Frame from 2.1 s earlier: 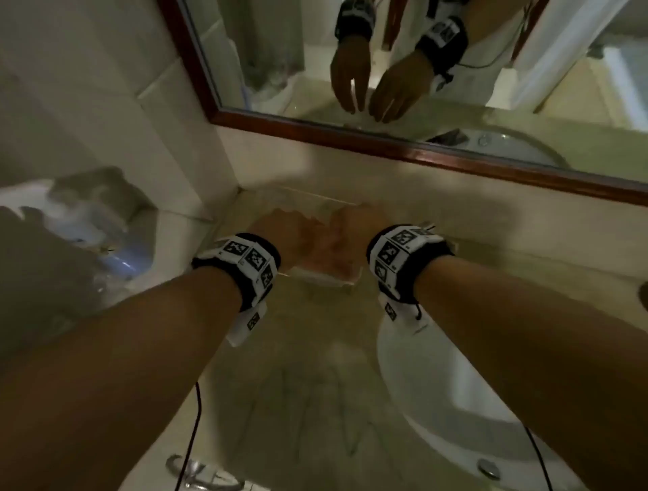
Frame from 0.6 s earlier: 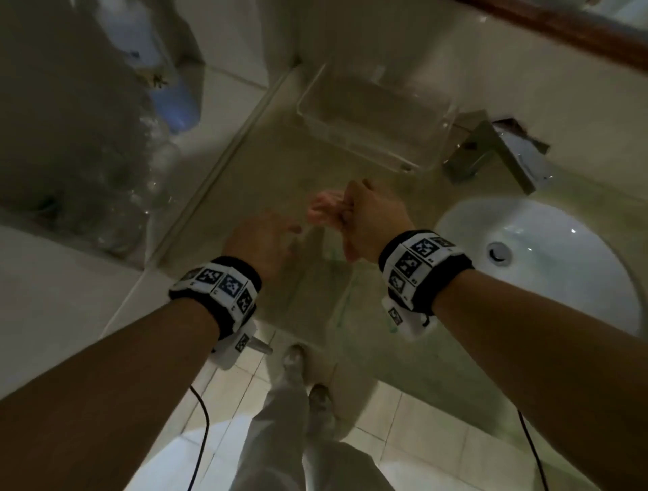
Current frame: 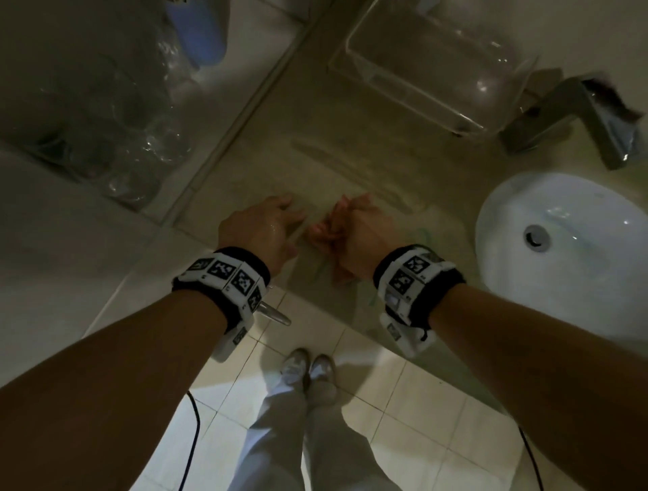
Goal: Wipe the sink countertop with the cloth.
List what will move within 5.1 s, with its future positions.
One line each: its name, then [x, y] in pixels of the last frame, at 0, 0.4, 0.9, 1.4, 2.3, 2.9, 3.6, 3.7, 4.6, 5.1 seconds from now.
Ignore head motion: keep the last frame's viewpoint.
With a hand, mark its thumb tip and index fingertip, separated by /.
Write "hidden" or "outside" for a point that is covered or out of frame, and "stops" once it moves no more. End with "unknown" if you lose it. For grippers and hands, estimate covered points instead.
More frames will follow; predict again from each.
pink cloth: [328, 238] [301, 291] [386, 207] [361, 302] [427, 231] [424, 363] [473, 306] [474, 328] [599, 423] [565, 433]
left hand: [302, 240]/[306, 207] [296, 244]/[303, 205] [298, 245]/[303, 206] [300, 248]/[308, 213] [363, 293]/[372, 249] [404, 326]/[413, 274] [422, 331]/[428, 285] [424, 332]/[428, 285] [421, 333]/[425, 286] [488, 384]/[497, 342]
right hand: [334, 247]/[334, 241] [308, 305]/[303, 299] [397, 210]/[387, 207] [362, 308]/[368, 298] [437, 229]/[426, 222] [421, 380]/[419, 384] [479, 309]/[474, 304] [478, 329]/[468, 326] [610, 431]/[606, 418] [572, 442]/[557, 436]

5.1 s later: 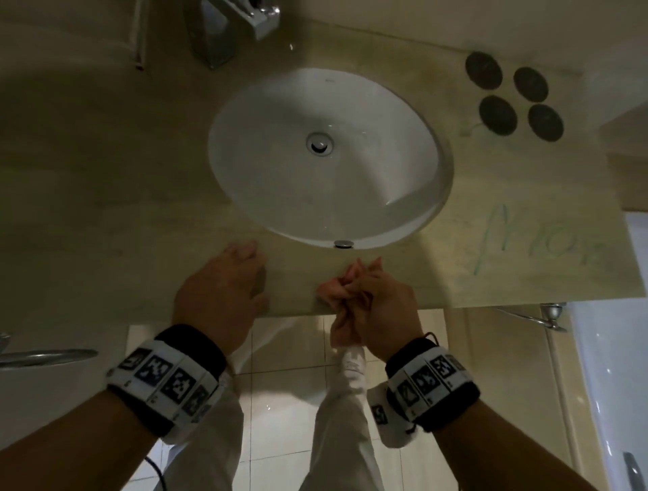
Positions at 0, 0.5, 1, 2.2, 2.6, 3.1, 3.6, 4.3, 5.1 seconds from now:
pink cloth: [344, 299] [500, 270] [483, 231] [544, 215] [554, 220] [573, 253] [595, 222] [613, 253] [550, 252]
left hand: [269, 296]/[266, 253] [458, 297]/[446, 258] [459, 289]/[457, 243] [498, 263]/[496, 206] [506, 255]/[518, 195] [515, 257]/[520, 203] [519, 256]/[524, 203] [519, 257]/[518, 202] [516, 246]/[508, 187]
right hand: [350, 303]/[343, 306] [503, 275]/[497, 268] [482, 249]/[478, 242] [548, 221]/[545, 214] [557, 222]/[550, 226] [580, 266]/[566, 264] [597, 225]/[595, 221] [618, 263]/[611, 263] [550, 276]/[548, 255]

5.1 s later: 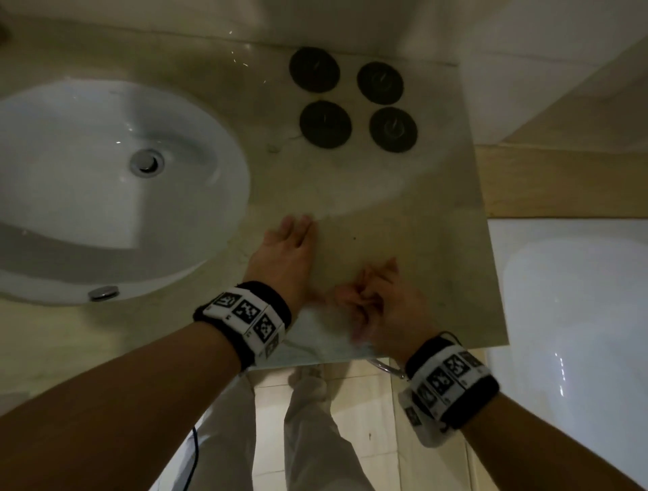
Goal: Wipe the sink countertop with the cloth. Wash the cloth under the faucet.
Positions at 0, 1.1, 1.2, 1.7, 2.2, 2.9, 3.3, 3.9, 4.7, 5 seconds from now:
pink cloth: [356, 299] [71, 201] [36, 182] outside outside outside outside outside outside outside
left hand: [322, 290]/[314, 217] [87, 238]/[41, 166] [66, 218]/[27, 158] outside outside outside outside outside outside outside
right hand: [347, 331]/[357, 302] [77, 204]/[75, 195] [50, 190]/[33, 177] outside outside outside outside [5, 116]/outside outside outside

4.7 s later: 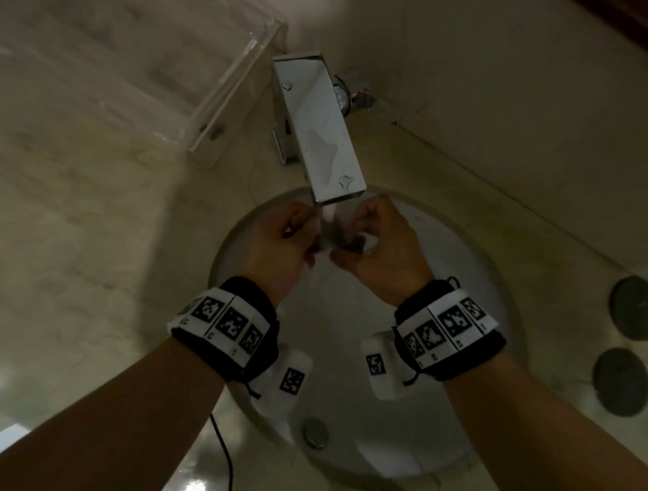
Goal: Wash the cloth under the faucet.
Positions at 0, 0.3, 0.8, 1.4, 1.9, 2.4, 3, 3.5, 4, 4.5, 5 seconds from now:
pink cloth: [334, 233] [336, 252] [334, 239] [335, 242] [332, 243] [332, 225] [326, 238] [334, 232] [342, 232] [334, 235] [351, 222]
left hand: [312, 221]/[323, 224] [331, 222]/[308, 201] [312, 214]/[320, 211] [334, 254]/[325, 232] [326, 211]/[337, 197] [339, 241]/[328, 235] [341, 230]/[325, 187] [354, 250]/[331, 191] [310, 220]/[317, 203] [334, 249]/[326, 224] [326, 212]/[325, 230]
right hand: [328, 251]/[347, 219] [335, 222]/[331, 231] [340, 245]/[341, 219] [342, 212]/[340, 212] [341, 225]/[349, 210] [360, 198]/[352, 203] [341, 226]/[354, 209] [326, 227]/[332, 216] [355, 230]/[362, 180] [347, 238]/[339, 217] [334, 234]/[338, 196]

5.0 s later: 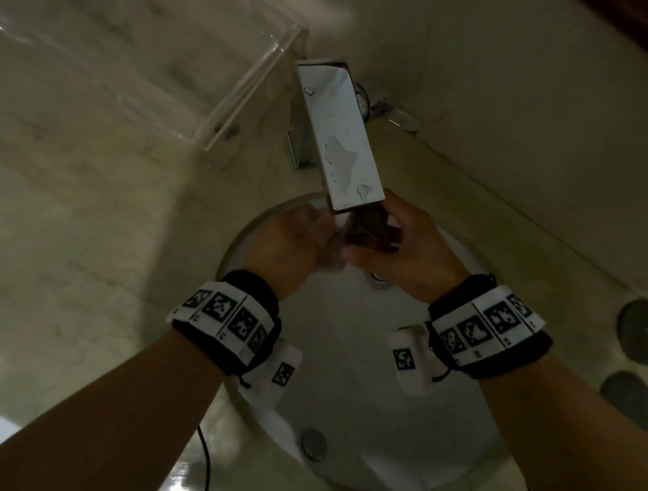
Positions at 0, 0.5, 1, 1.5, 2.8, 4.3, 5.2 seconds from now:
pink cloth: [362, 231] [360, 249] [341, 244] [352, 247] [363, 236] [344, 256] [342, 254]
left hand: [337, 219]/[335, 238] [358, 246]/[345, 213] [339, 230]/[337, 217] [331, 232]/[334, 244] [334, 228]/[346, 247] [346, 235]/[335, 229] [338, 255]/[330, 233]
right hand: [345, 242]/[351, 204] [359, 207]/[367, 214] [366, 230]/[366, 211] [363, 247]/[373, 223] [350, 219]/[348, 216] [358, 251]/[363, 226] [390, 177]/[407, 126]

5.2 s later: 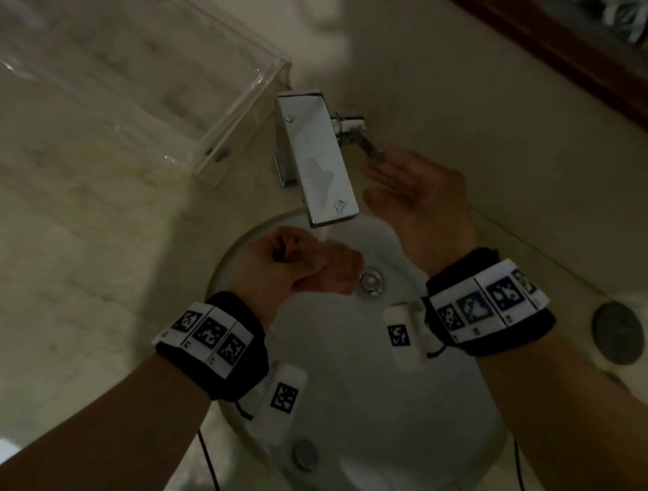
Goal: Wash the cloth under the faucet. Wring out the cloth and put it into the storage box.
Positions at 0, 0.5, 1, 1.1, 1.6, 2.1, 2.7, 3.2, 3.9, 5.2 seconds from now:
pink cloth: [326, 265] [393, 296] [581, 349] outside outside outside outside hidden outside hidden
left hand: [322, 266]/[315, 246] [370, 237]/[376, 281] [543, 426]/[569, 446] [605, 473]/outside outside [596, 486]/[566, 448] outside unknown
right hand: [365, 193]/[379, 147] [418, 296]/[415, 267] [646, 402]/outside outside outside outside unknown

